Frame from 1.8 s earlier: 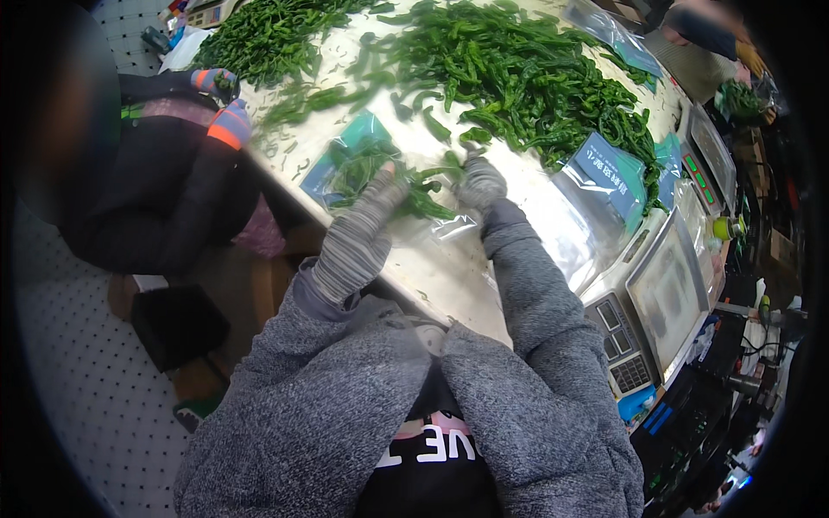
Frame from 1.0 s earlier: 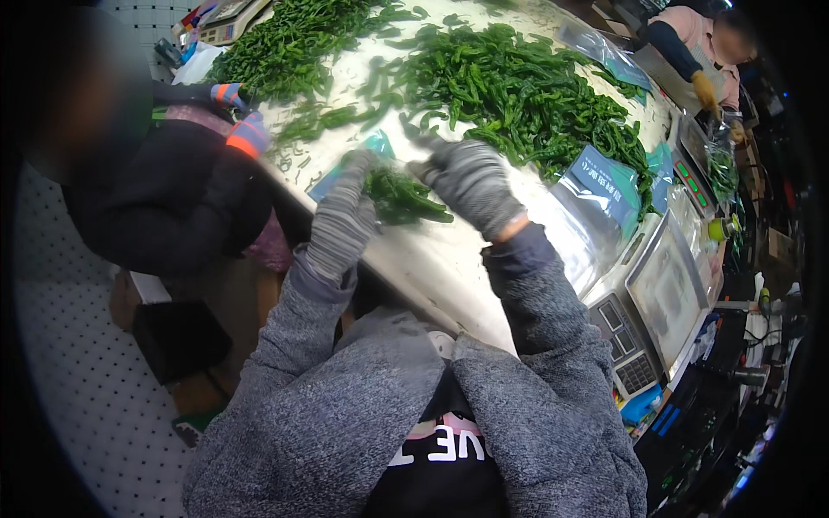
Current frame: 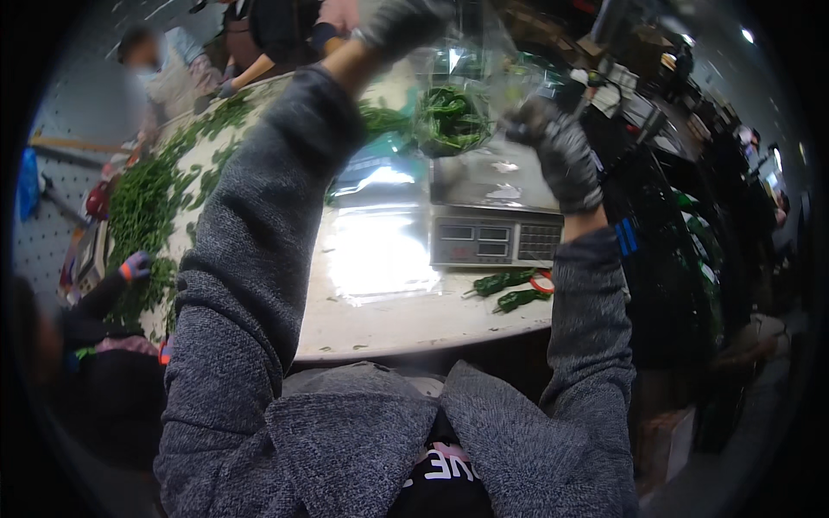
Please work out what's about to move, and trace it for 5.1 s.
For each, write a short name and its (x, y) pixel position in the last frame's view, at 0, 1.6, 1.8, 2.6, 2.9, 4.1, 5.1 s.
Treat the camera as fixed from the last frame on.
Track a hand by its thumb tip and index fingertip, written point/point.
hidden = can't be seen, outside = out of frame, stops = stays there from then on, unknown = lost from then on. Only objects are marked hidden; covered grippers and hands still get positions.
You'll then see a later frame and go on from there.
clear plastic pepper bag with blue-green label: (456, 114) (490, 171) (490, 171) (490, 171) (490, 171) (490, 187) (489, 181)
left hand: (457, 8)/outside (397, 197)/(389, 174) (408, 189)/(408, 185) (368, 172)/(375, 192) (417, 183)/(407, 207) (415, 242)/(414, 245) (415, 235)/(416, 245)
right hand: (537, 119)/(522, 109) (455, 311)/(461, 319) (455, 310)/(461, 318) (525, 304)/(516, 306) (494, 269)/(507, 254) (531, 289)/(549, 267) (416, 254)/(412, 214)

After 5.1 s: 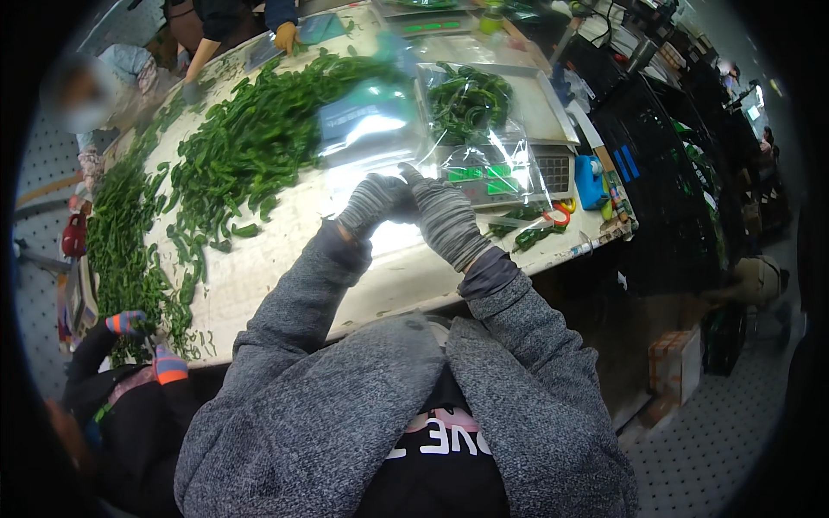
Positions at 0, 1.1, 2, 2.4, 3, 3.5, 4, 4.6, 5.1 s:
clear plastic pepper bag with blue-green label: (469, 117) (469, 117) (469, 117) (469, 100) (460, 89) (472, 123) (467, 129) (480, 127) (474, 126)
left hand: (414, 188)/(415, 198) (427, 184)/(439, 177) (404, 169)/(418, 158) (341, 89)/(363, 62) outside (419, 125)/(426, 134) (429, 124)/(425, 111) (476, 125)/(478, 101) (434, 155)/(433, 120)
right hand: (418, 208)/(405, 165) (558, 256)/(549, 240) (571, 221)/(580, 207) (555, 75)/(555, 76) outside (549, 150)/(539, 160) (528, 155)/(526, 146) (508, 96)/(529, 74) (511, 167)/(527, 139)

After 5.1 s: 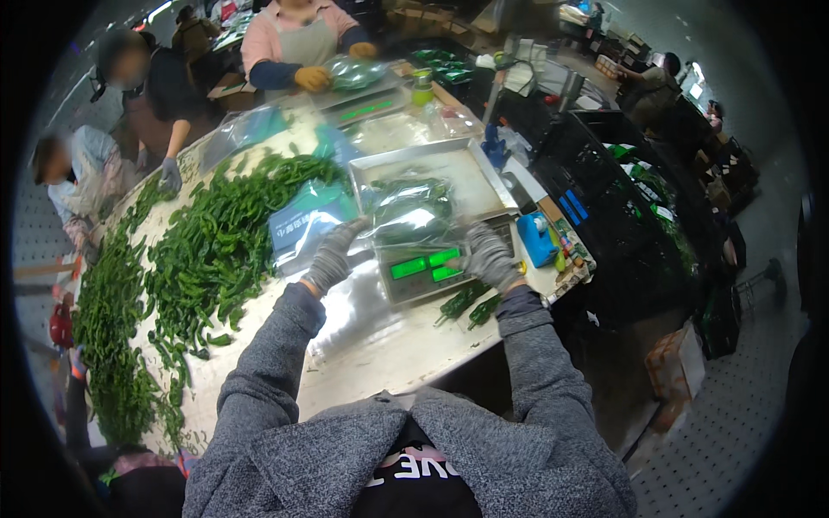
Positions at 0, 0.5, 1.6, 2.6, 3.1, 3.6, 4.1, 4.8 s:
clear plastic pepper bag with blue-green label: (412, 211) (406, 258) (446, 311) (601, 226) (645, 191) (645, 191) hidden hidden
left hand: (373, 256)/(368, 221) (339, 182)/(365, 184) (410, 352)/(424, 297) (575, 295)/(576, 247) (513, 298)/(510, 268) (471, 330)/(470, 313) (388, 349)/(373, 334) (333, 300)/(332, 304)
right hand: (450, 250)/(461, 219) (488, 214)/(479, 200) (480, 338)/(482, 314) (655, 258)/(646, 240) (664, 235)/(659, 230) (641, 211)/(653, 209) (664, 211)/(672, 216) (402, 337)/(392, 335)

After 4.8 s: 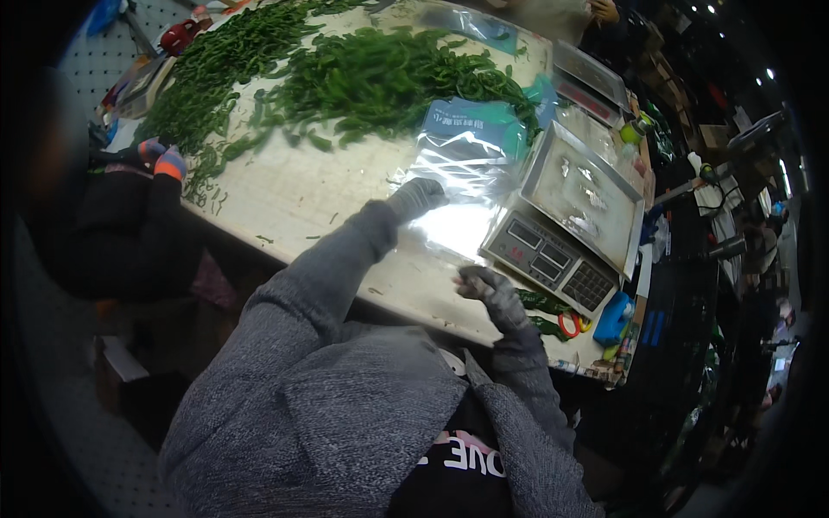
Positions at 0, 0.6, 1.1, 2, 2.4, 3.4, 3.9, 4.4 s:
clear plastic pepper bag with blue-green label: (460, 168) (438, 183) (443, 195) (424, 189) (407, 185) (279, 184) (222, 119) (259, 166)
left hand: (444, 200)/(439, 203) (435, 249)/(434, 232) (406, 223)/(410, 220) (405, 254)/(448, 243) (424, 256)/(443, 241) (266, 226)/(256, 193) (223, 197)/(204, 165) (297, 229)/(305, 195)
right hand: (474, 278)/(464, 269) (441, 249)/(437, 256) (440, 287)/(444, 291) (456, 201)/(460, 191) (446, 187)/(464, 171) (416, 233)/(424, 198) (361, 127)/(384, 88) (360, 134)/(377, 99)

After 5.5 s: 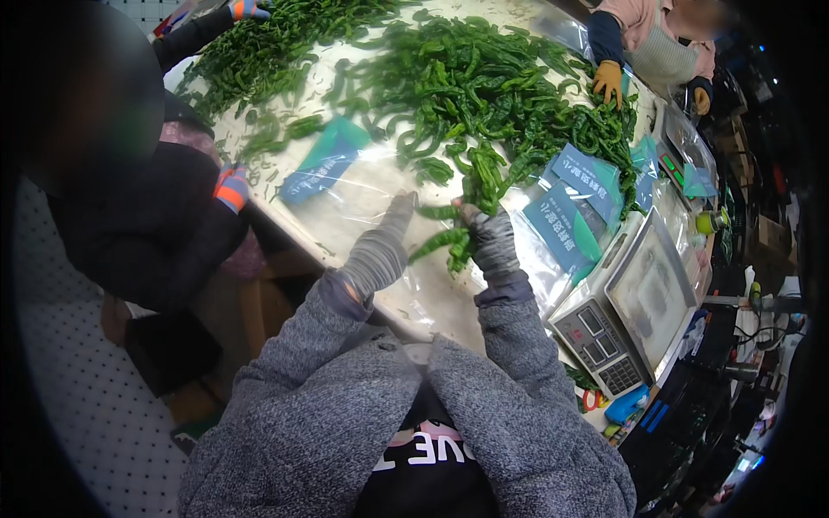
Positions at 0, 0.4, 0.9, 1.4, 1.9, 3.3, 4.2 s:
clear plastic pepper bag with blue-green label: (356, 192) (347, 200) (383, 191) (385, 190) (377, 197) (387, 196) (405, 192)
handful of green peppers: (469, 207) (411, 190) (395, 197) (392, 196) (385, 203) hidden hidden
handful of green peppers: hidden hidden hidden (460, 136) (409, 163) (418, 213) hidden
left hand: (402, 243)/(410, 193) (402, 231)/(394, 174) (371, 215)/(361, 155) (365, 234)/(362, 172) (358, 236)/(354, 175) (366, 229)/(395, 175) (370, 232)/(385, 169)
right hand: (468, 204)/(465, 192) (394, 223)/(413, 176) (477, 147)/(485, 142) (455, 166)/(461, 135) (427, 173)/(408, 139) (411, 207)/(401, 170) (485, 125)/(531, 105)

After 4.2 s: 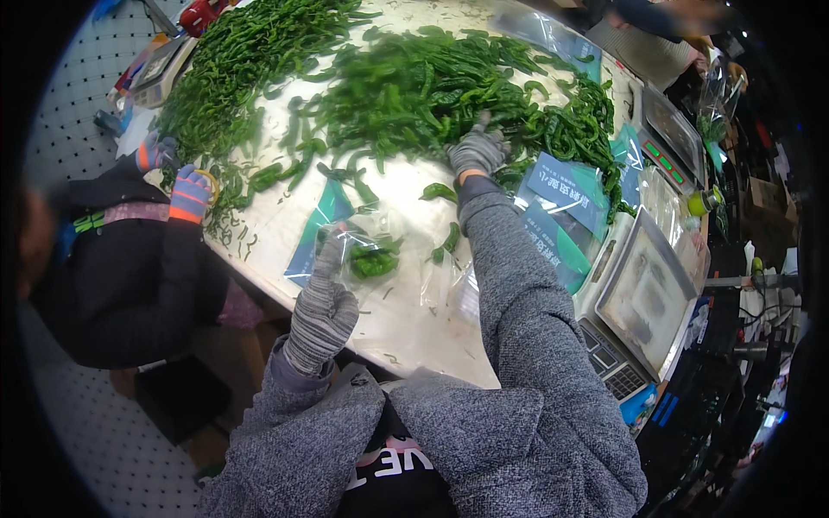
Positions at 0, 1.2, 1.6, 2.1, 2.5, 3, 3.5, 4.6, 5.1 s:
clear plastic pepper bag with blue-green label: (363, 253) (345, 256) (354, 264) (353, 258) (349, 261) (354, 268) (348, 259) (331, 262) (406, 322)
handful of green peppers: (477, 129) (443, 276) (369, 249) hidden hidden hidden hidden hidden hidden
handful of green peppers: hidden hidden hidden (457, 171) (445, 200) (446, 309) hidden hidden hidden
left hand: (336, 296)/(337, 234) (378, 292)/(380, 233) (368, 295)/(341, 226) (330, 297)/(325, 232) (333, 302)/(327, 238) (351, 288)/(339, 232) (317, 273)/(298, 219) (312, 277)/(293, 213) (343, 242)/(400, 158)
right hand: (450, 145)/(495, 115) (439, 325)/(414, 235) (364, 256)/(364, 214) (421, 211)/(432, 156) (443, 194)/(443, 181) (467, 294)/(443, 275) (450, 196)/(461, 175) (383, 250)/(418, 195) (556, 291)/(519, 283)

